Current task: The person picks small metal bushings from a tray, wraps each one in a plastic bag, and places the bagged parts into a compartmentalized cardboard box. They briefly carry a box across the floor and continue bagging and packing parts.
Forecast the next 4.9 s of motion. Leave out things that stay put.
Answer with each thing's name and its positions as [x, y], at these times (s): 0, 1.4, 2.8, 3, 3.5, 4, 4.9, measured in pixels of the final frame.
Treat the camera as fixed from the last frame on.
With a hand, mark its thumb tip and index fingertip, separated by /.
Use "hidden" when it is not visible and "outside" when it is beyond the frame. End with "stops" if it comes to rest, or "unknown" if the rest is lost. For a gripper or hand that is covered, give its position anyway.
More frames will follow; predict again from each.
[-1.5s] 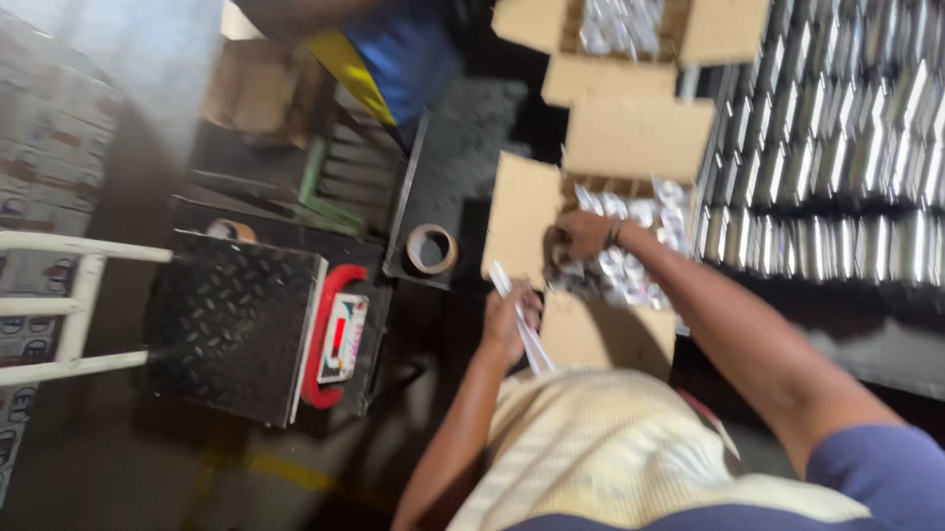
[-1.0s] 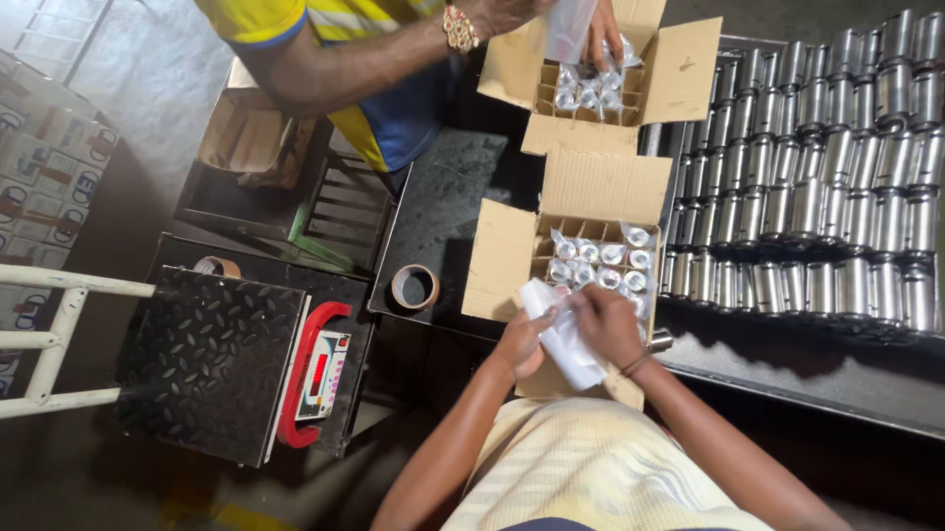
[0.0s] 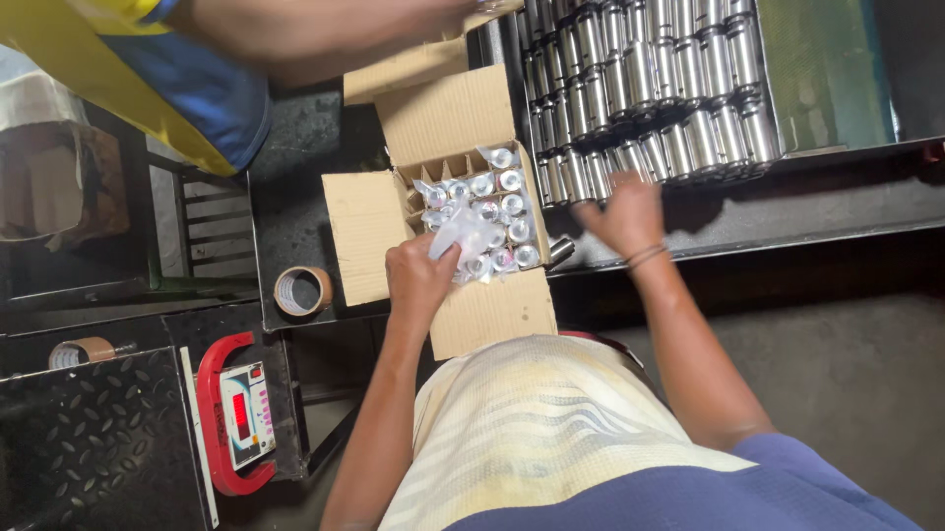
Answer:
thin bundle of plastic bags: [440, 243] [435, 315] [441, 256] [454, 250] [459, 241] [418, 301] [456, 254]
clear plastic bag: [468, 232] [430, 228] hidden hidden hidden hidden hidden
clear plastic bag: hidden hidden [475, 253] [484, 246] [484, 226] [408, 194] hidden
shiny steel bushing: hidden hidden [594, 171] [596, 169] [517, 234] [425, 189] hidden
left hand: [463, 244]/[457, 238] [429, 276]/[432, 277] [458, 252]/[450, 253] [470, 244]/[462, 249] [480, 234]/[480, 233] [400, 255]/[409, 266] [458, 244]/[461, 254]
right hand: [574, 213]/[604, 184] [420, 239]/[424, 225] [568, 197]/[592, 192] [566, 198]/[589, 196] [557, 233]/[547, 245] [431, 205]/[430, 206] [490, 253]/[496, 232]

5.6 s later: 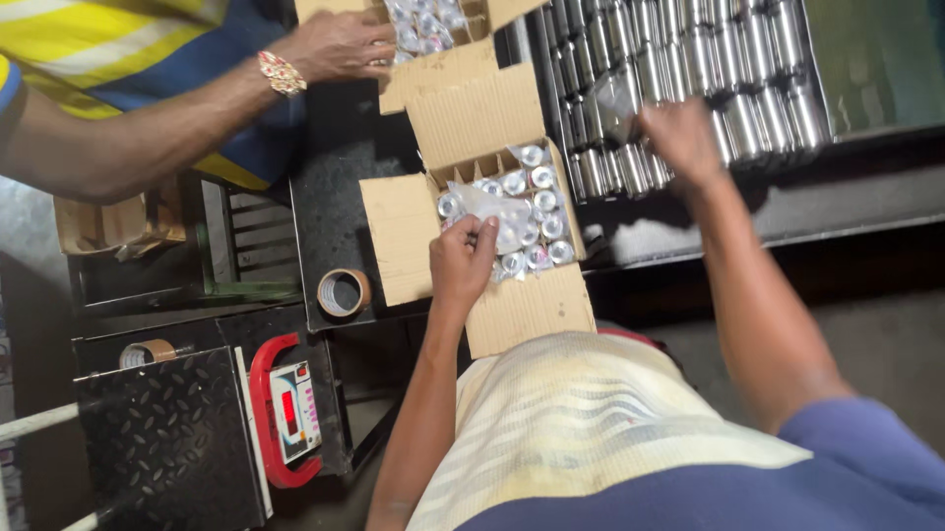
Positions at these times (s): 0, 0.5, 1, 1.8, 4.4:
clear plastic bag: [493, 211] [498, 254] [444, 179] stops
shiny steel bushing: [626, 127] [507, 255] [446, 181] stops
left hand: [491, 221]/[487, 243] [448, 239]/[461, 246] [458, 269]/[470, 282] [455, 320]/[465, 329] [207, 248]/[208, 246]
right hand: [625, 116]/[634, 147] [510, 243]/[504, 232] [434, 176]/[452, 162] [491, 188]/[493, 161] [253, 296]/[201, 248]

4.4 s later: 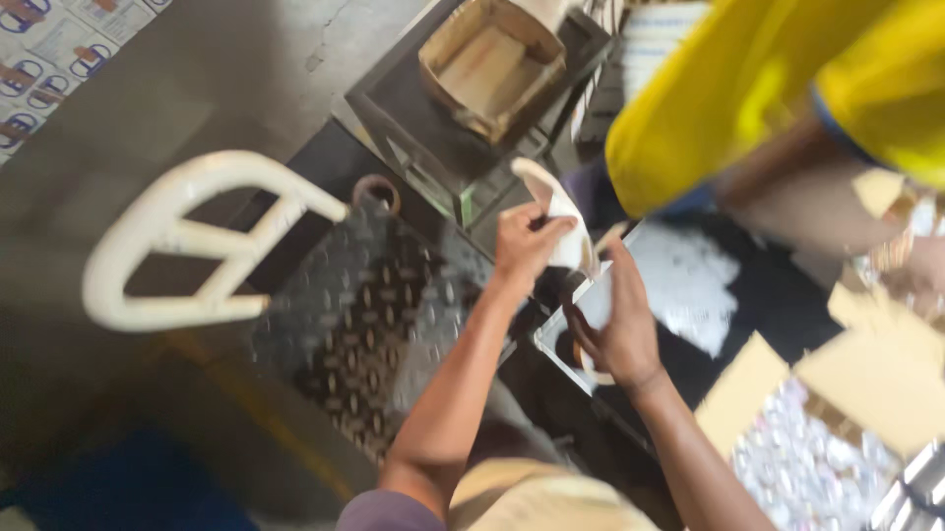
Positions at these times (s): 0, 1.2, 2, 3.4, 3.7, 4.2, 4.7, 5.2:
thick white stack of plastic bags: [558, 218] outside outside [789, 455] [742, 479] [763, 468] [817, 503] [769, 440]
clear plastic bag: hidden hidden hidden hidden [833, 503] [834, 522] outside [806, 464]
left hand: [571, 225]/[570, 221] outside [716, 513]/[748, 525] [816, 464]/[810, 453] [793, 451]/[791, 457] [781, 489]/[782, 469] outside/[812, 522] [793, 460]/[775, 443]
right hand: [580, 311]/[621, 261] outside outside [792, 493]/[797, 484] [861, 513]/[830, 509] outside/[894, 515] outside/[877, 499] [877, 507]/[910, 510]

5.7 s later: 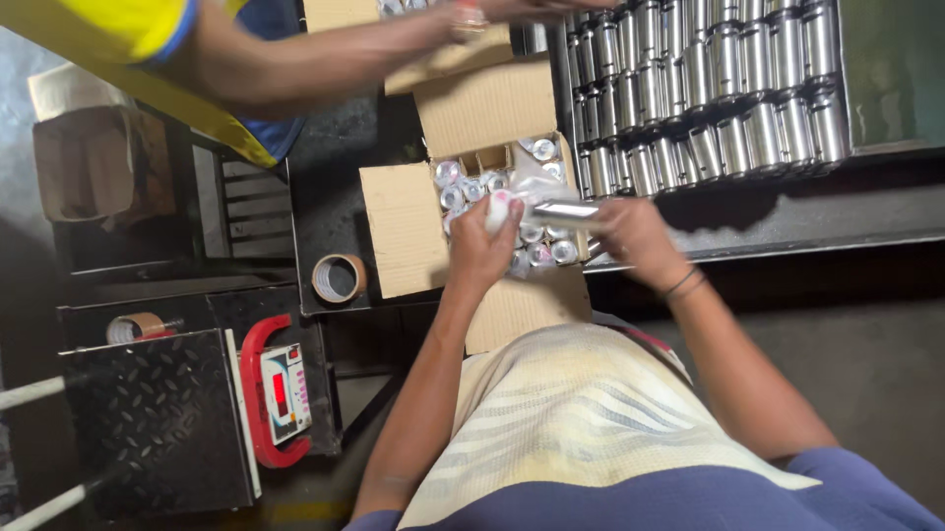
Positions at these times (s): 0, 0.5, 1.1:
thick white stack of plastic bags: [496, 214] [459, 291] [483, 267]
clear plastic bag: [539, 195] [507, 156] hidden
shiny steel bushing: [567, 212] [536, 174] hidden
left hand: [521, 206]/[516, 210] [454, 238]/[458, 250] [480, 210]/[491, 212]
right hand: [602, 216]/[594, 227] [523, 183]/[534, 154] [521, 198]/[524, 209]

